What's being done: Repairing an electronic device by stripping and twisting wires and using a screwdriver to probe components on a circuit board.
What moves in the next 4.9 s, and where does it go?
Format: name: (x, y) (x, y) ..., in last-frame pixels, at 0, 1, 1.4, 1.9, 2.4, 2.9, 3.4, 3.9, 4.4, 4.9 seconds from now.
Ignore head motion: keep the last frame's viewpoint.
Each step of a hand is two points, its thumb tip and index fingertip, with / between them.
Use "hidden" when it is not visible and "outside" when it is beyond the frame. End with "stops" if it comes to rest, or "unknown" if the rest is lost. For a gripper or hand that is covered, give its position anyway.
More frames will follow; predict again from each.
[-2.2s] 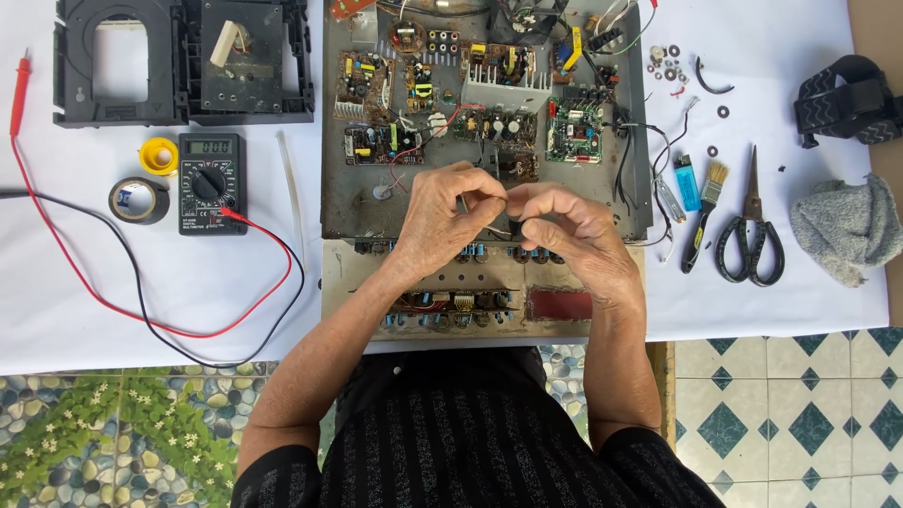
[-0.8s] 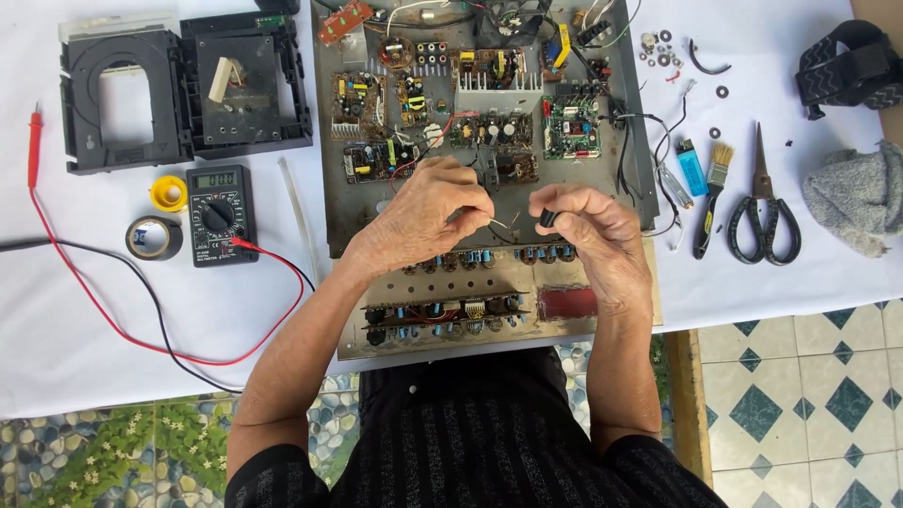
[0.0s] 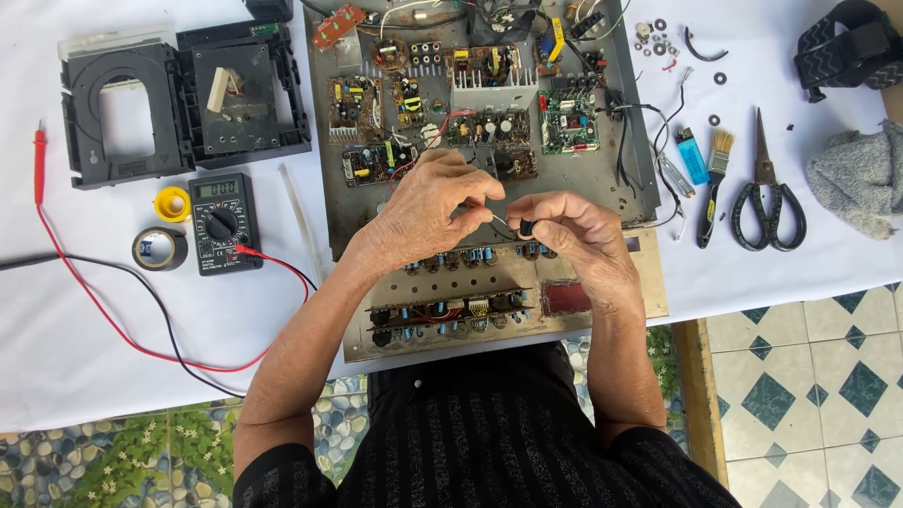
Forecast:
small piece of black electrical tape: (526, 226) (519, 226) (519, 228) (521, 216) (525, 193) (509, 190) (502, 195) (503, 193) (504, 190) hidden
left hand: (491, 209)/(497, 203) (484, 201)/(490, 213) (484, 198)/(483, 211) (482, 196)/(486, 210) (481, 196)/(485, 207) (481, 193)/(486, 205) (477, 196)/(482, 205) (478, 192)/(481, 204) (480, 202)/(481, 204) (477, 203)/(483, 204)
right hand: (532, 224)/(529, 228) (519, 222)/(519, 226) (522, 226)/(522, 232) (522, 212)/(524, 217) (531, 190)/(531, 189) (510, 184)/(505, 182) (502, 191)/(495, 192) (499, 195)/(494, 198) (512, 184)/(501, 186) (507, 205)/(496, 200)

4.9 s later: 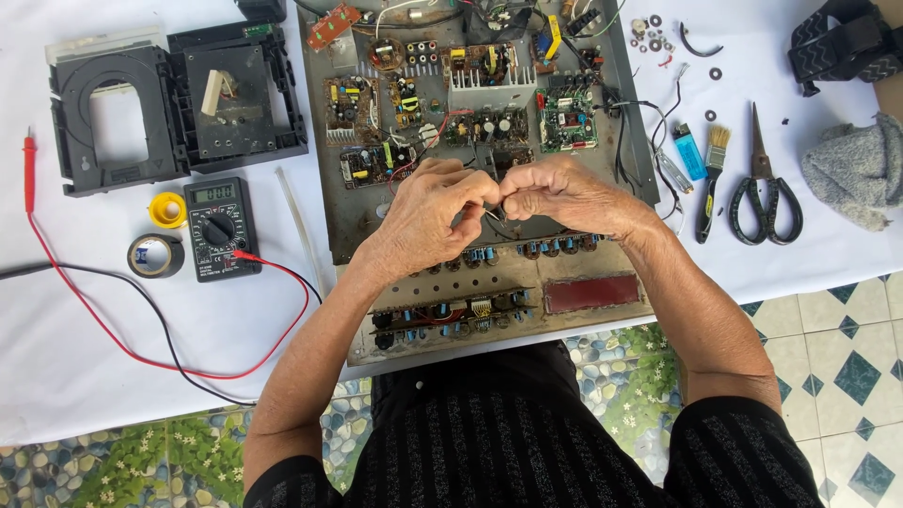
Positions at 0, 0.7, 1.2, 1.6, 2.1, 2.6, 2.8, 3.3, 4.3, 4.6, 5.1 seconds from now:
small piece of black electrical tape: hidden hidden hidden hidden (510, 208) (498, 203) (496, 199) (491, 187) (497, 194) stops
thin white wire: (491, 213) (497, 217) (501, 217) (503, 218) (505, 216) (495, 210) (493, 204) (488, 191) hidden hidden hidden
left hand: (474, 208)/(480, 209) (480, 207)/(480, 214) (482, 206)/(482, 219) (488, 209)/(486, 220) (490, 210)/(489, 220) (482, 205)/(482, 216) (481, 200)/(479, 211) (473, 190)/(483, 197) (484, 194)/(482, 205) (480, 192)/(477, 205) (492, 208)/(479, 212)
right hand: (504, 208)/(492, 203) (502, 208)/(488, 204) (506, 209)/(494, 207) (498, 214)/(492, 205) (512, 201)/(496, 199) (508, 241)/(512, 206) (501, 224)/(516, 201) (492, 226)/(504, 224) (499, 204)/(495, 202) stops

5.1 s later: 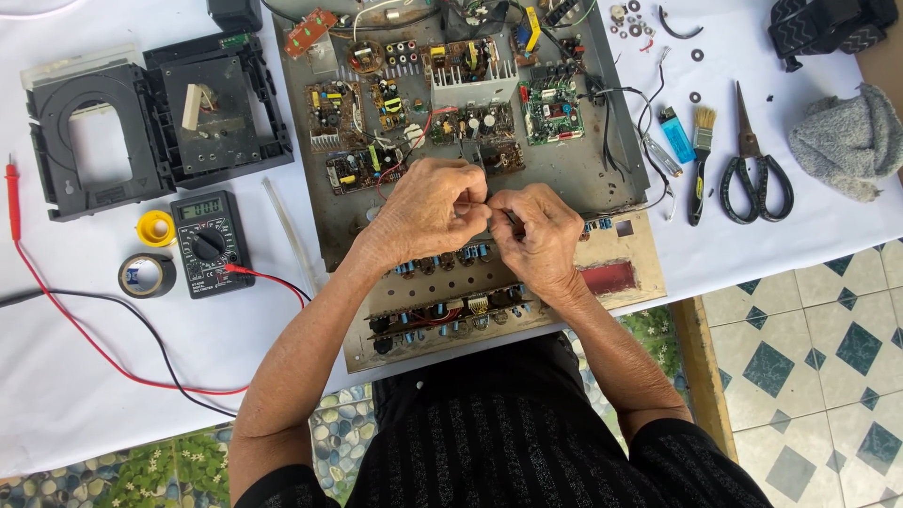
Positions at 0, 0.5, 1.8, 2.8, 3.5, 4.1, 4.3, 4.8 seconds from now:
right hand: (493, 201)/(490, 203) (498, 213)/(514, 189) (493, 224)/(498, 198) (502, 220)/(494, 213) (495, 216)/(494, 189) (500, 196)/(496, 181) (498, 194)/(500, 177) (501, 196)/(500, 196)

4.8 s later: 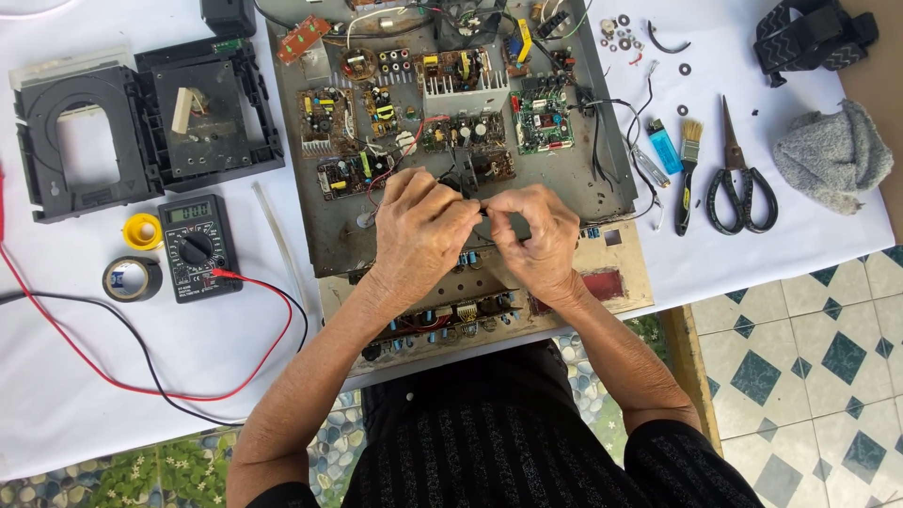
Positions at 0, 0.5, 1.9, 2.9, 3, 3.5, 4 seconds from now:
left hand: (481, 208)/(472, 210) (479, 208)/(470, 212) (479, 211)/(473, 213) (476, 215)/(474, 216) (475, 214)/(472, 213) (472, 218)/(472, 217) (456, 219)/(458, 221)
right hand: (493, 204)/(492, 204) (510, 196)/(498, 197) (496, 223)/(494, 224) (477, 218)/(482, 209) (478, 225)/(485, 210) (479, 216)/(478, 212) (467, 225)/(471, 211)

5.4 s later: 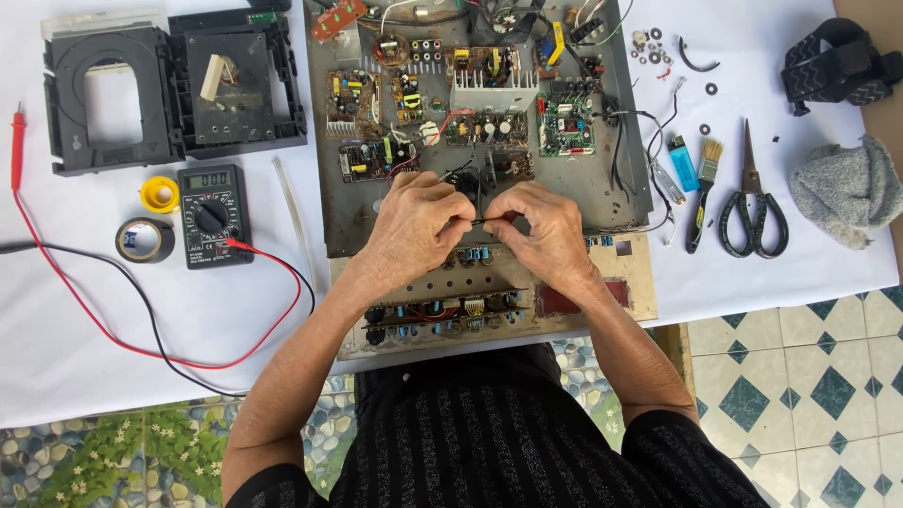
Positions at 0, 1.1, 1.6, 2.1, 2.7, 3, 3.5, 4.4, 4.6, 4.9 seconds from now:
clear-handled tester screwdriver: (666, 182) (666, 182) (666, 182) (666, 182) (666, 182) (666, 182) (638, 167) (551, 119) (445, 105) (353, 48)
small piece of black electrical tape: (478, 222) (472, 241) stops
left hand: (472, 220)/(458, 224) (445, 216)/(445, 221) (439, 218)/(438, 230) (447, 219)/(448, 227) (415, 237)/(427, 222) (376, 269)/(383, 259) (314, 282)/(323, 267) (356, 291)/(345, 269) (264, 316)/(264, 301) (333, 287)/(327, 268)
right hand: (484, 218)/(486, 214) (487, 226)/(484, 209) (486, 227)/(485, 208) (483, 231)/(482, 208) (745, 192)/(738, 189) (721, 217)/(712, 214) (677, 190)/(679, 183) (588, 81)/(601, 70) (453, 81)/(450, 58) (367, 8)/(360, 5)

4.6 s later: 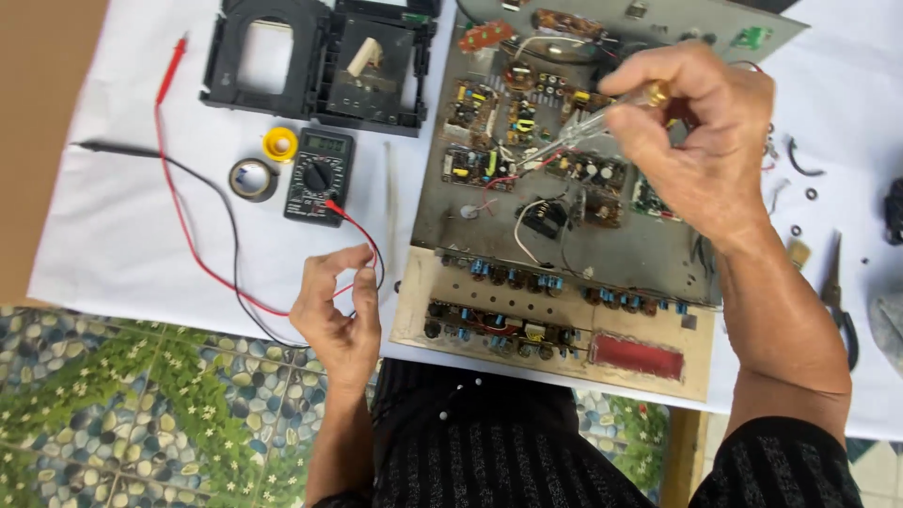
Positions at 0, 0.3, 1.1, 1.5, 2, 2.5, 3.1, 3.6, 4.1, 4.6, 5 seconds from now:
clear-handled tester screwdriver: (593, 126) (517, 56) (668, 66) (665, 79) (666, 62) (623, 51) (600, 82) (600, 73) (596, 59) (589, 49) (562, 74)
yellow solder spool: (279, 144) (279, 144) (279, 144) (287, 136) (257, 113) (533, 92) (552, 86) (547, 86) (527, 84) (516, 86) (506, 89)
left hand: (362, 268)/(364, 255) (418, 263)/(420, 244) (259, 146)/(276, 115) (275, 132)/(279, 125) (232, 114)/(232, 112) (528, 83)/(533, 83) (540, 76)/(557, 78) (537, 81)/(544, 72) (523, 90)/(512, 80) (537, 89)/(508, 84) (524, 99)/(533, 80)
right hand: (613, 106)/(614, 86) (549, 25)/(548, 21) (696, 33)/(722, 42) (687, 51)/(705, 52) (711, 33)/(700, 36) (608, 47)/(599, 60) (572, 90)/(568, 69) (569, 76)/(574, 83) (567, 66)/(574, 66) (557, 60)/(563, 48) (549, 94)/(546, 80)

